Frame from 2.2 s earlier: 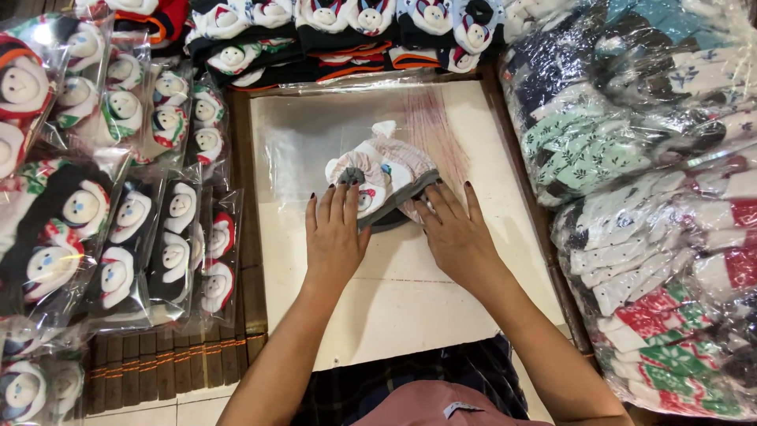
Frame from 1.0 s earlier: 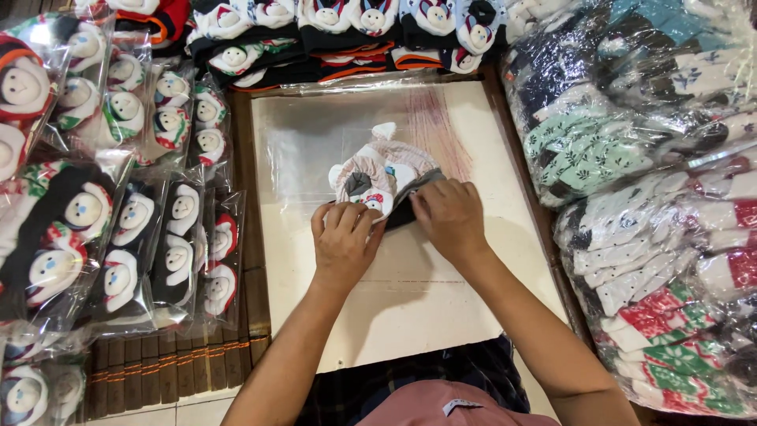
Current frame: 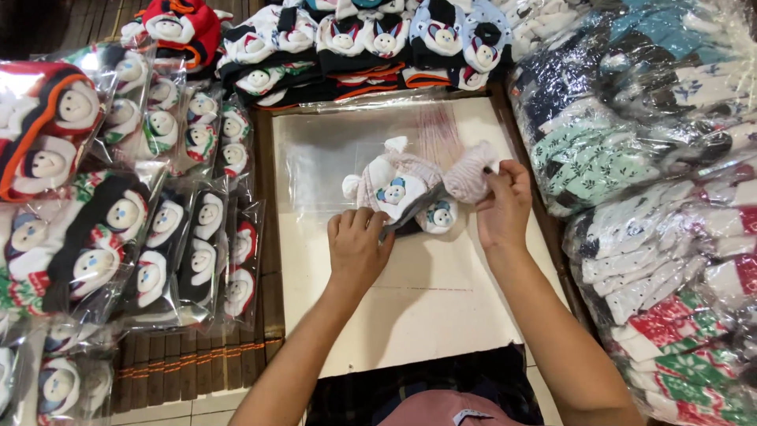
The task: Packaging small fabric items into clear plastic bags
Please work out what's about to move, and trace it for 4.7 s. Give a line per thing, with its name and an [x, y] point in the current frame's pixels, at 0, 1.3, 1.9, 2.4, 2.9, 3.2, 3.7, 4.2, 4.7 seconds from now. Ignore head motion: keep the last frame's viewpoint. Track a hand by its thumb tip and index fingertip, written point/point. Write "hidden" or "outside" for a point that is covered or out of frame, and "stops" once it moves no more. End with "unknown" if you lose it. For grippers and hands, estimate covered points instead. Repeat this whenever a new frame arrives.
pale pink baby hat with gray brim: [399, 187] [399, 186] [387, 195] [387, 193] [386, 192] [386, 193] [382, 195] [373, 197] [377, 201]
pale pink bootie with bear face: [470, 175] hidden [395, 238] [400, 237] [391, 238] [392, 239] [393, 241] hidden hidden
pale pink bootie with bear face: [439, 217] [439, 217] [439, 217] [425, 229] [423, 226] [425, 230] hidden hidden hidden
left hand: [393, 232]/[387, 217] [391, 218]/[390, 220] [376, 246]/[377, 220] [392, 251]/[397, 230] [374, 241]/[373, 218] [376, 223]/[343, 222] [377, 225]/[350, 196] [381, 228]/[347, 190] [372, 256]/[361, 233]
right hand: [488, 171]/[506, 163] [388, 244]/[384, 217] [443, 226]/[439, 209] [437, 222]/[446, 186] [442, 195]/[446, 187] [411, 206]/[438, 201] [409, 214]/[397, 179] [381, 252]/[383, 221] [394, 240]/[389, 223]

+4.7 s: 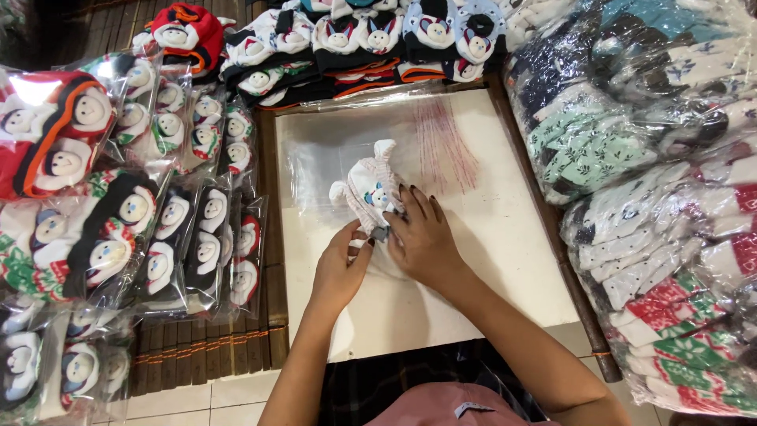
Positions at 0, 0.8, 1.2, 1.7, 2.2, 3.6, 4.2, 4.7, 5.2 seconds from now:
pale pink baby hat with gray brim: [374, 193] [408, 176] [430, 167] [431, 165] [453, 184] [411, 318] [406, 205] [402, 207] [409, 202]
pale pink bootie with bear face: hidden hidden hidden hidden hidden [465, 347] [446, 239] [450, 230] [454, 222]
left hand: [371, 246]/[360, 225] [397, 293]/[391, 244] [381, 256]/[386, 243] [400, 280]/[391, 231] [363, 241]/[349, 204] [400, 369]/[426, 317] [398, 230]/[422, 218] [398, 243]/[414, 220] [394, 254]/[409, 222]
right hand: [391, 230]/[386, 214] [441, 191]/[436, 205] [458, 178]/[451, 182] [461, 177]/[456, 186] [496, 202]/[484, 201] [451, 312]/[454, 287] [454, 207]/[453, 166] [423, 247]/[419, 215] [471, 217]/[470, 185]

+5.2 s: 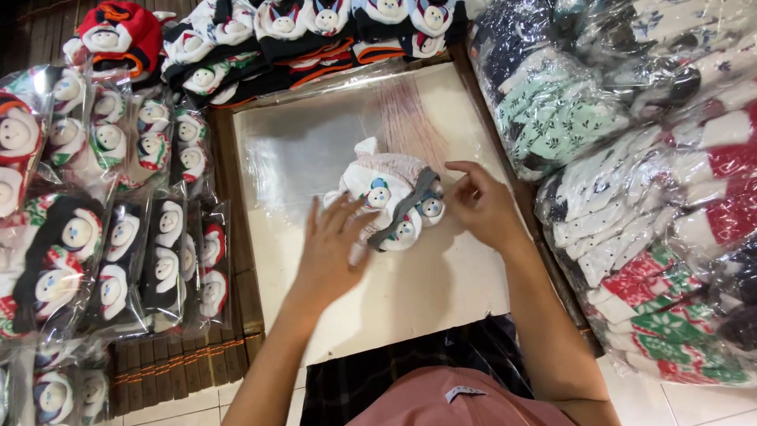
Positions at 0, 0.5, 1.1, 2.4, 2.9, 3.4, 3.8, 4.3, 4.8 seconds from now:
pale pink baby hat with gray brim: [381, 192] [376, 194] [369, 192] [475, 123] [458, 137] [449, 140] [443, 144] [399, 241] [387, 249]
clear plastic bag: hidden hidden hidden [404, 167] [361, 161] [339, 167] [325, 158] [308, 167] [318, 172]
left hand: [369, 248]/[381, 215] [389, 254]/[401, 237] [375, 234]/[380, 214] [429, 229]/[424, 199] [364, 185]/[360, 166] [339, 221]/[342, 214] [350, 209]/[334, 198] [291, 197]/[269, 174] [312, 212]/[282, 171]
right hand: [447, 202]/[444, 168] [426, 204]/[431, 174] [404, 219]/[393, 177] [477, 159]/[497, 142] [465, 164]/[477, 147] [456, 166]/[466, 151] [452, 176]/[463, 158] [437, 249]/[418, 220] [420, 258]/[410, 238]

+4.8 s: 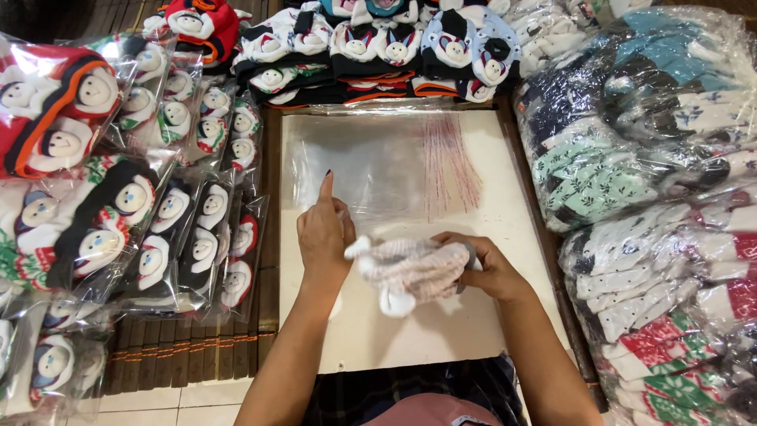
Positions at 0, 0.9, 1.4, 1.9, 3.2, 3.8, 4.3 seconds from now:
pale pink baby hat with gray brim: [416, 267] [411, 225] [403, 197] [383, 207] [387, 210] [390, 212] [388, 158]
pale pink bootie with bear face: hidden hidden hidden hidden [386, 257] [385, 260] [371, 150]
pale pink bootie with bear face: hidden hidden hidden hidden [423, 251] [421, 252] [418, 147]
clear plastic bag: [361, 183] [372, 191] [386, 190] [378, 193] [384, 208] [388, 206] [390, 158]
left hand: [345, 220]/[329, 175] [372, 215]/[374, 200] [389, 228]/[404, 207] [381, 244]/[399, 215] [357, 270]/[354, 249] [350, 266]/[339, 258] [321, 147]/[308, 151]
right hand: [448, 282]/[439, 261] [434, 249]/[437, 225] [420, 229]/[421, 207] [385, 263]/[408, 213] [448, 252]/[445, 229] [450, 237]/[448, 223] [464, 137]/[469, 131]

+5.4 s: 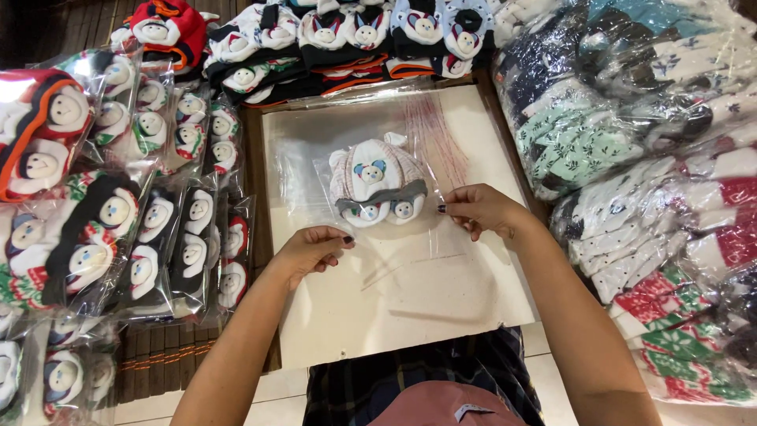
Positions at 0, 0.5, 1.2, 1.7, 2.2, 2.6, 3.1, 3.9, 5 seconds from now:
pale pink baby hat with gray brim: [375, 174] [378, 162] [386, 189] [380, 188] [381, 187] [382, 186] [377, 189] [388, 194] outside
pale pink bootie with bear face: [368, 213] [358, 164] [378, 229] [378, 229] [378, 229] [378, 229] [378, 229] [385, 236] outside
pale pink bootie with bear face: [405, 209] [406, 155] [412, 225] [412, 225] [412, 225] [412, 225] [412, 225] hidden outside
clear plastic bag: [384, 195] [382, 163] [388, 200] [381, 198] [381, 197] [382, 196] [379, 199] [388, 203] outside
left hand: [345, 243]/[345, 239] [322, 182]/[321, 174] [329, 242]/[328, 217] [388, 229]/[371, 191] [388, 229]/[371, 189] [388, 228]/[372, 189] [363, 230]/[331, 196] [360, 215]/[349, 209] outside
right hand: [445, 212]/[443, 212] [456, 154]/[455, 153] [468, 212]/[477, 199] [400, 219]/[399, 180] [399, 219]/[398, 180] [399, 219]/[398, 180] [390, 238]/[396, 188] [395, 248]/[390, 218] [431, 208]/[435, 193]

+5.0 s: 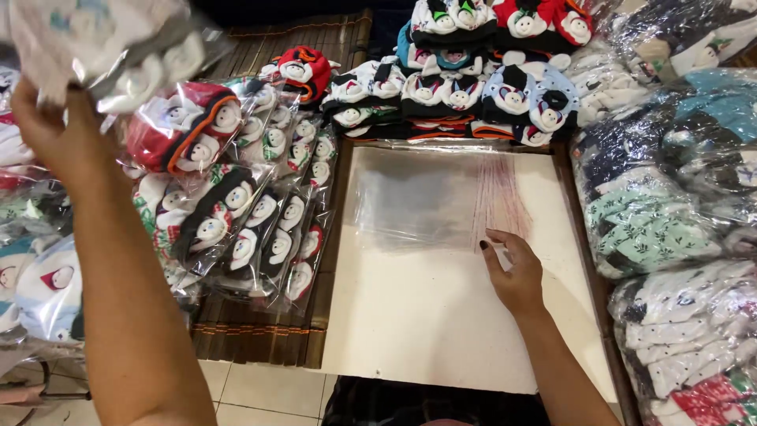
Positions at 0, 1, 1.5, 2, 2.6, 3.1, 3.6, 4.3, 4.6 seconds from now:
clear plastic bag: [426, 201] [427, 201] [427, 235] [435, 247] [445, 273] [434, 264] stops
light blue dotted hat and booties set: [529, 99] [529, 99] [529, 99] [529, 99] [529, 99] [526, 95] [530, 96] [553, 102] [430, 207]
left hand: [77, 91]/[36, 72] [421, 259]/[421, 244] [409, 252]/[396, 213] [403, 256]/[410, 207] [452, 270]/[445, 237] [455, 270]/[447, 239] [455, 268]/[446, 236] [428, 234]/[430, 215] [409, 224]/[401, 196]
right hand: [481, 248]/[488, 235] [463, 250]/[467, 246] [433, 304]/[438, 294] [456, 286]/[461, 269] [463, 267]/[462, 251] [500, 129]/[524, 83] [527, 101]/[528, 93] [568, 145]/[564, 138] [432, 248]/[434, 214]

